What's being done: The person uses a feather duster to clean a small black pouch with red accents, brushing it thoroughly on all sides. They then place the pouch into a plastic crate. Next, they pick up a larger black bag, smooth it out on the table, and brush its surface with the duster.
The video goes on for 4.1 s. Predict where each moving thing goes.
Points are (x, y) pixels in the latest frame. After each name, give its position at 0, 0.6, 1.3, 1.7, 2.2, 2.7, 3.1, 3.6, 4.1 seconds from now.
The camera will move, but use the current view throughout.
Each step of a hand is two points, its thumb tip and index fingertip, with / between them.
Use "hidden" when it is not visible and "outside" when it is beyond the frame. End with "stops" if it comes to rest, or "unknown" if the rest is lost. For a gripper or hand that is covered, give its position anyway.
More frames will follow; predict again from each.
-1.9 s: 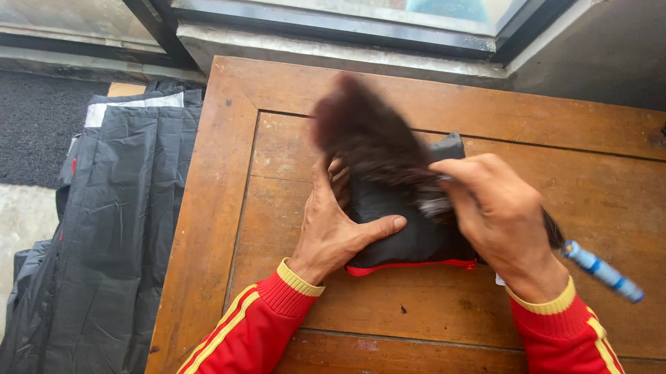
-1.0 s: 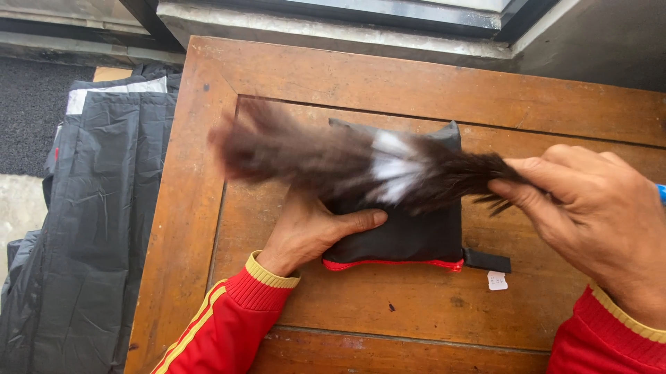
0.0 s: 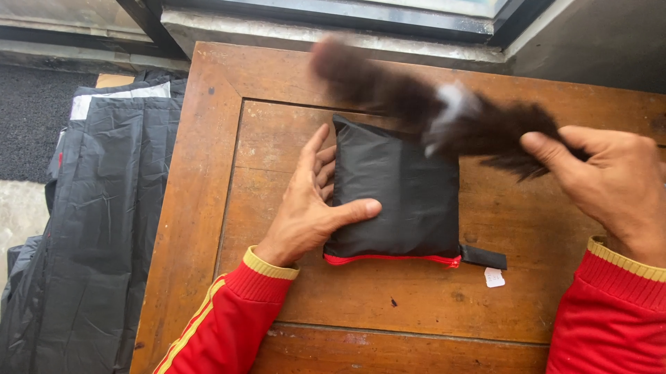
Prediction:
brown feather duster with blue handle: (458, 121) (438, 216) (470, 137) (460, 116) (507, 109) (496, 103) (476, 122) (526, 108) (463, 136)
black VISION pouch with red zipper: (394, 193) (395, 183) (395, 192) (397, 198) (403, 217) (342, 177) (337, 172) (404, 220) (397, 224)
left hand: (374, 204)/(335, 133) (309, 155)/(332, 135) (317, 145)/(339, 136) (380, 210)/(337, 137) (360, 190)/(351, 140) (312, 150)/(331, 145) (316, 152)/(338, 143) (368, 198)/(373, 164) (368, 193)/(363, 170)
right hand: (528, 143)/(534, 158) (510, 228)/(505, 243) (542, 161)/(539, 167) (523, 148)/(543, 185) (557, 141)/(564, 174) (547, 153)/(537, 152) (540, 165)/(536, 151) (585, 142)/(586, 124) (536, 155)/(557, 185)

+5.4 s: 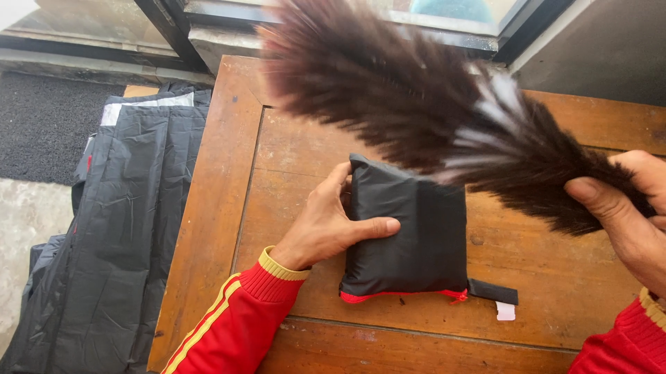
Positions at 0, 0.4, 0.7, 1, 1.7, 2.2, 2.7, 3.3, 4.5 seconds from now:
brown feather duster with blue handle: (491, 133) (594, 67) (495, 146) (460, 180) (402, 277) (480, 156) (455, 209) (497, 106) (434, 276)
black VISION pouch with red zipper: (408, 231) (370, 138) (363, 154) (370, 166) (382, 144) (401, 197) (402, 213) (405, 215) (393, 196)
left hand: (393, 222)/(372, 166) (318, 148)/(336, 134) (320, 149)/(341, 138) (324, 159)/(344, 150) (329, 155)/(353, 146) (378, 204)/(378, 179) (355, 198)/(368, 169) (384, 222)/(383, 178) (342, 154)/(362, 167)
right hand: (580, 184)/(580, 177) (624, 149)/(617, 132) (525, 211)/(514, 194) (524, 219)/(523, 244) (489, 277)/(510, 282) (592, 219)/(554, 196) (539, 216)/(518, 204) (552, 165)/(546, 157) (535, 267)/(498, 254)

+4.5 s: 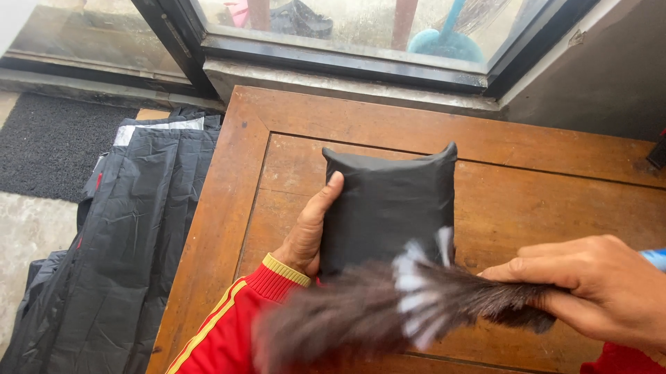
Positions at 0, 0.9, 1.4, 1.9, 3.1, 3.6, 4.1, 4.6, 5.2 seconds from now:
brown feather duster with blue handle: (427, 293) (383, 180) (438, 194) (452, 219) (506, 155) (501, 137) (502, 140) (492, 157) (464, 152)
black VISION pouch with red zipper: (388, 216) (380, 231) (379, 226) (380, 223) (403, 224) (403, 225) (387, 199) (345, 176) (394, 184)
left hand: (341, 176)/(360, 189) (315, 166)/(361, 177) (301, 164)/(353, 177) (319, 164)/(360, 179) (381, 235)/(380, 188) (381, 235)/(379, 189) (352, 193)/(356, 175) (313, 178)/(338, 181) (353, 200)/(355, 169)
right hand: (520, 284)/(486, 272) (436, 209)/(429, 187) (500, 225)/(475, 204) (513, 246)/(486, 232) (564, 195)/(547, 166) (558, 196)/(544, 162) (551, 202)/(542, 165) (533, 213)/(516, 183) (500, 194)/(482, 176)

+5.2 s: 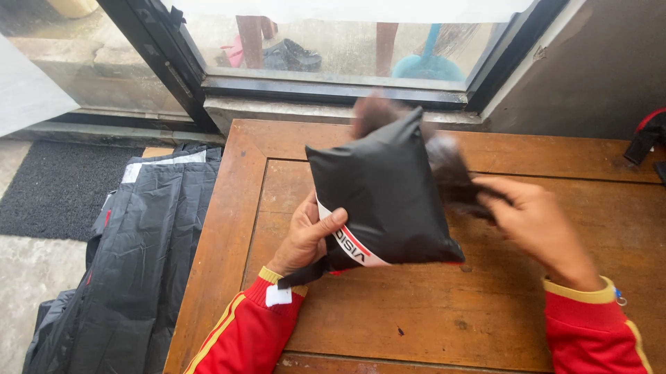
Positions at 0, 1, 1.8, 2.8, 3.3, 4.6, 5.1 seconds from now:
brown feather duster with blue handle: (445, 161) (420, 183) (420, 183) (420, 183) (420, 183) (418, 178) (432, 157)
black VISION pouch with red zipper: (381, 194) (385, 228) (380, 246) (376, 214) (394, 205) (379, 221) (368, 218)
left hand: (343, 211)/(345, 183) (386, 237)/(355, 203) (380, 224)/(354, 205) (358, 236)/(330, 182) (366, 238)/(356, 202) (366, 239)/(335, 187) (388, 258)/(406, 240)
right hand: (482, 197)/(464, 182) (385, 234)/(402, 205) (385, 216)/(396, 207) (377, 250)/(397, 200) (400, 234)/(412, 193) (442, 207)/(440, 175) (490, 183)/(497, 174)

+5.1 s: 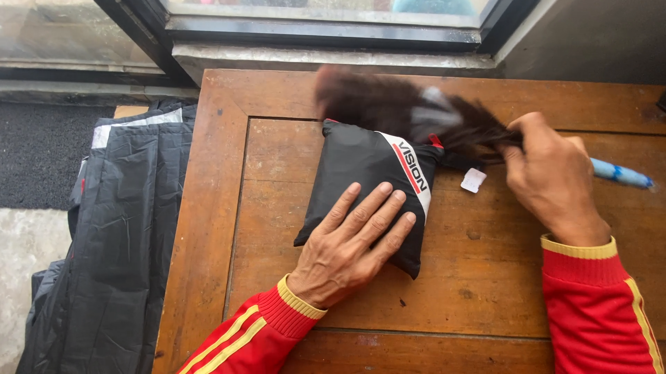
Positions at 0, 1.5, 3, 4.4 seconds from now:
brown feather duster with blue handle: (442, 114) (405, 253) (431, 116) (490, 141)
black VISION pouch with red zipper: (369, 192) (371, 186) (369, 186) (390, 251)
left hand: (393, 238)/(414, 217) (456, 273)/(471, 280) (418, 270)/(425, 266) (368, 273)/(339, 193)
right hand: (509, 145)/(518, 134) (475, 238)/(477, 248) (507, 143)/(488, 120) (475, 218)/(492, 177)

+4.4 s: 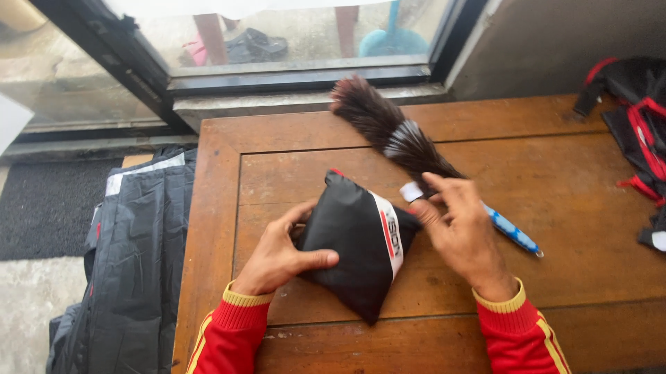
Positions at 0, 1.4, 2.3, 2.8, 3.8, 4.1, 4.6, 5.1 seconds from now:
brown feather duster with blue handle: (411, 145) (435, 178) (435, 178) (435, 178) (435, 178) (435, 178) (435, 178) (284, 280)
black VISION pouch with red zipper: (356, 242) outside (560, 193) (553, 137) outside outside hidden hidden
left hand: (338, 260)/(312, 202) outside outside/(507, 337) outside/(536, 339) outside/(517, 369) outside (382, 342)/(380, 320) (312, 350)/(309, 343)
right hand: (415, 206)/(426, 173) outside (567, 216)/(589, 205) (540, 157)/(561, 155) outside outside (499, 249)/(502, 214) (367, 304)/(361, 306)

